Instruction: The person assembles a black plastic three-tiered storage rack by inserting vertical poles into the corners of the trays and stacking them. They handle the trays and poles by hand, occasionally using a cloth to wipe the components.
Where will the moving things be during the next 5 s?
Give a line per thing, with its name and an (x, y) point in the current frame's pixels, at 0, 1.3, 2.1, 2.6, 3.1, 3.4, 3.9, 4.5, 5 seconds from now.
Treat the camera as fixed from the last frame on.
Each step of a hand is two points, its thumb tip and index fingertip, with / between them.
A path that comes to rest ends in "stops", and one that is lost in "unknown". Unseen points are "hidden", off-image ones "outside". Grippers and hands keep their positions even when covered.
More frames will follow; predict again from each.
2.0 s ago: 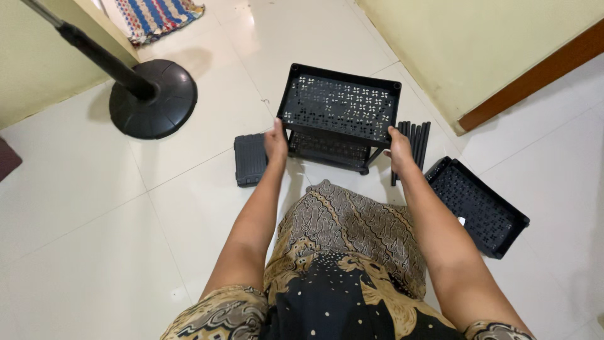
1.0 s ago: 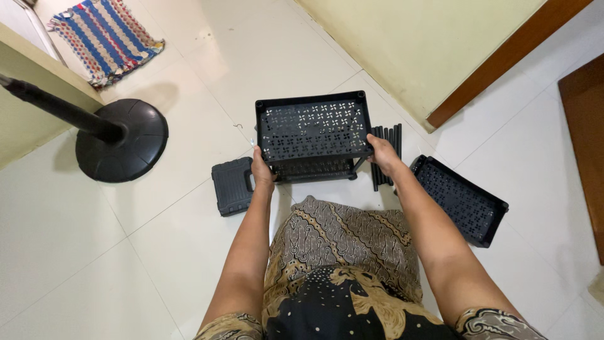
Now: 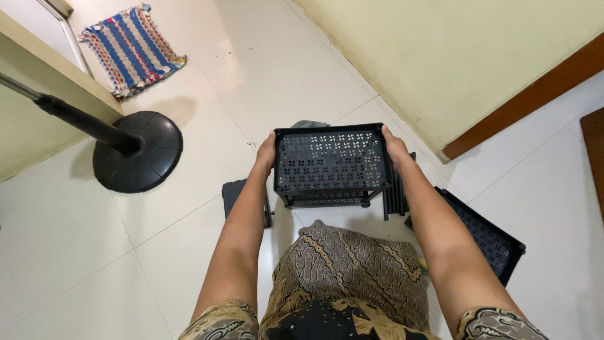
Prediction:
black plastic tray rack: (331, 162) (331, 173) stops
left hand: (271, 132)/(281, 142) (275, 136)/(279, 156) (279, 138)/(279, 157) (278, 137)/(275, 152) (278, 138)/(274, 158) (279, 138)/(274, 159) (278, 135)/(277, 147) (279, 135)/(280, 146) (273, 173)/(277, 176)
right hand: (384, 126)/(377, 139) (382, 135)/(380, 153) (395, 121)/(394, 116) (377, 128)/(376, 139) (364, 157)/(378, 138) (378, 142)/(392, 122) (391, 130)/(384, 131) (377, 128)/(377, 136) (386, 172)/(380, 178)

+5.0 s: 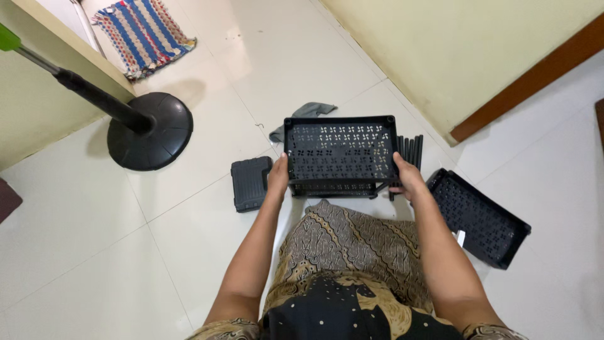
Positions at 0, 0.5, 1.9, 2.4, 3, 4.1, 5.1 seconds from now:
black plastic tray rack: (340, 154) (342, 150) (352, 146) stops
black plastic pole: hidden hidden hidden hidden (406, 163) (383, 146) (316, 123)
left hand: (283, 154)/(287, 157) (287, 148)/(288, 156) (383, 204)/(388, 199) (384, 200)/(388, 196) (378, 195)/(383, 190) (313, 182)/(318, 176) (307, 151)/(311, 136)
right hand: (396, 153)/(390, 160) (396, 152)/(387, 158) (414, 176)/(412, 175) (404, 184)/(410, 176) (393, 187)/(397, 189) (353, 186)/(351, 178) (309, 158)/(312, 154)

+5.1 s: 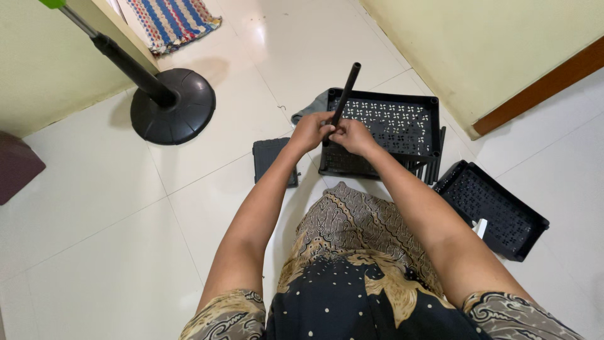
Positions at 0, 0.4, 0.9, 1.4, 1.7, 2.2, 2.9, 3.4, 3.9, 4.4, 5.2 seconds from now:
black plastic pole: (343, 102) (337, 104) (334, 117) (332, 124) (326, 119) (327, 118) (323, 122) (323, 123) (324, 124) (328, 121) (319, 98)
left hand: (332, 129)/(338, 114) (331, 132)/(334, 117) (328, 138)/(333, 124) (325, 142)/(330, 131) (323, 142)/(326, 130) (323, 142)/(326, 128) (330, 153)/(312, 132) (334, 152)/(326, 141) (332, 153)/(324, 141) (332, 149)/(324, 136) (378, 166)/(378, 144)
right hand: (332, 138)/(334, 134) (332, 141)/(335, 137) (331, 153)/(331, 141) (328, 152)/(329, 144) (325, 149)/(327, 143) (325, 150)/(325, 140) (319, 130)/(319, 110) (309, 114)/(322, 130) (313, 108)/(316, 122) (310, 121)/(316, 115) (443, 170)/(442, 165)

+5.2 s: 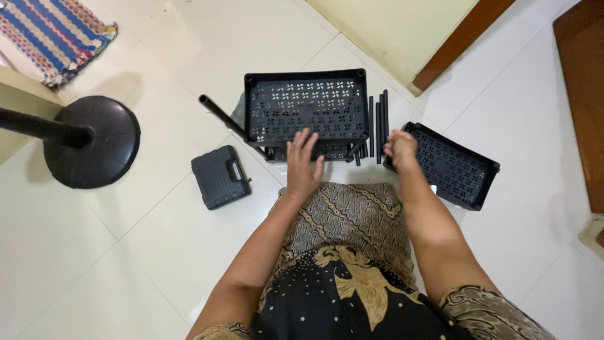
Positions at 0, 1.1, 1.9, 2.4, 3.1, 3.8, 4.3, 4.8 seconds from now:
black plastic tray rack: (306, 113) (311, 106) (308, 109) (307, 112) (306, 114) (307, 114) (294, 106) (292, 101)
black plastic pole: hidden (383, 112) (425, 110) (401, 119) (372, 126) (376, 133) (226, 117) (226, 117)
left hand: (322, 155)/(315, 132) (333, 142)/(337, 137) (326, 138)/(328, 135) (325, 139)/(327, 138) (340, 146)/(345, 138) (337, 143)/(345, 142) (301, 144)/(311, 140) (336, 151)/(289, 129)
right hand: (394, 133)/(392, 129) (366, 140)/(367, 145) (377, 143)/(380, 131) (363, 141)/(368, 132) (361, 144)/(358, 117) (365, 123)/(366, 118) (356, 135)/(358, 117) (352, 113)/(355, 90)

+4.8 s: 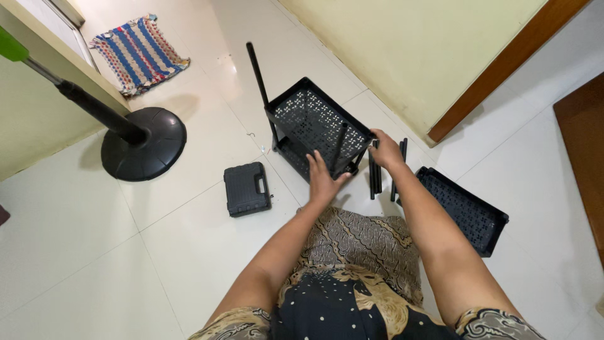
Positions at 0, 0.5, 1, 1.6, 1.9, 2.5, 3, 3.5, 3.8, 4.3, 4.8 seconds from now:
black plastic tray rack: (318, 130) (307, 125) (300, 123) (300, 119) (306, 116) (310, 113) (310, 113) (320, 117) (323, 124) stops
black plastic pole: hidden (403, 164) (403, 164) (403, 164) (403, 164) (397, 163) (392, 170) (400, 152) (383, 148) (348, 166) (357, 149)
left hand: (351, 175)/(312, 151) (285, 150)/(265, 138) (342, 170)/(336, 153) (331, 162)/(328, 148) (327, 165)/(327, 152) (327, 166)/(329, 154) (328, 164)/(330, 154) (330, 167)/(332, 151) (331, 174)/(332, 153) (315, 154)/(310, 133) (325, 166)/(325, 159)
right hand: (369, 147)/(373, 129) (341, 169)/(340, 149) (375, 190)/(376, 184) (375, 185)/(377, 181) (393, 182)/(400, 176) (384, 190)/(393, 171) (391, 187)/(392, 183) (392, 173)/(388, 166) (379, 177)/(373, 168) (381, 178)/(369, 174) (370, 144)/(365, 138)

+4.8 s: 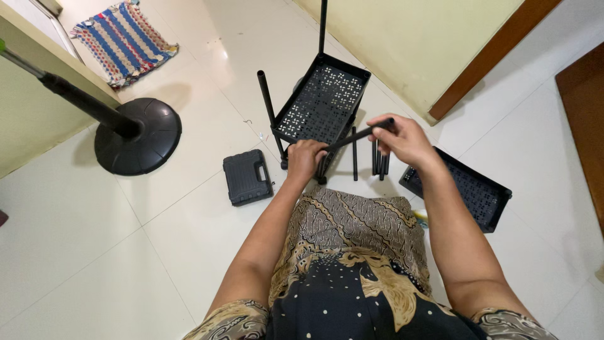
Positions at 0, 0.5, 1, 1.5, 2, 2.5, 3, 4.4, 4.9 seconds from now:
black plastic tray rack: (321, 111) (325, 112) (322, 110) (326, 111) (315, 104) (316, 123) (313, 117) (315, 115) (316, 111)
black plastic pole: (359, 135) (334, 130) (330, 126) (332, 123) (299, 112) (299, 112) (249, 105) (254, 117) (254, 117)
left hand: (326, 154)/(326, 146) (328, 157)/(326, 147) (327, 155)/(324, 149) (333, 150)/(326, 143) (304, 141)/(297, 134) (265, 143)/(269, 136) (263, 116)/(260, 107) (322, 154)/(311, 143) (347, 137)/(344, 128)
right hand: (374, 130)/(368, 124) (333, 125)/(337, 118) (328, 118)/(332, 113) (328, 115)/(336, 112) (338, 148)/(338, 131) (370, 120)/(370, 110) (381, 53)/(385, 42) (364, 170)/(363, 163) (354, 185)/(354, 172)

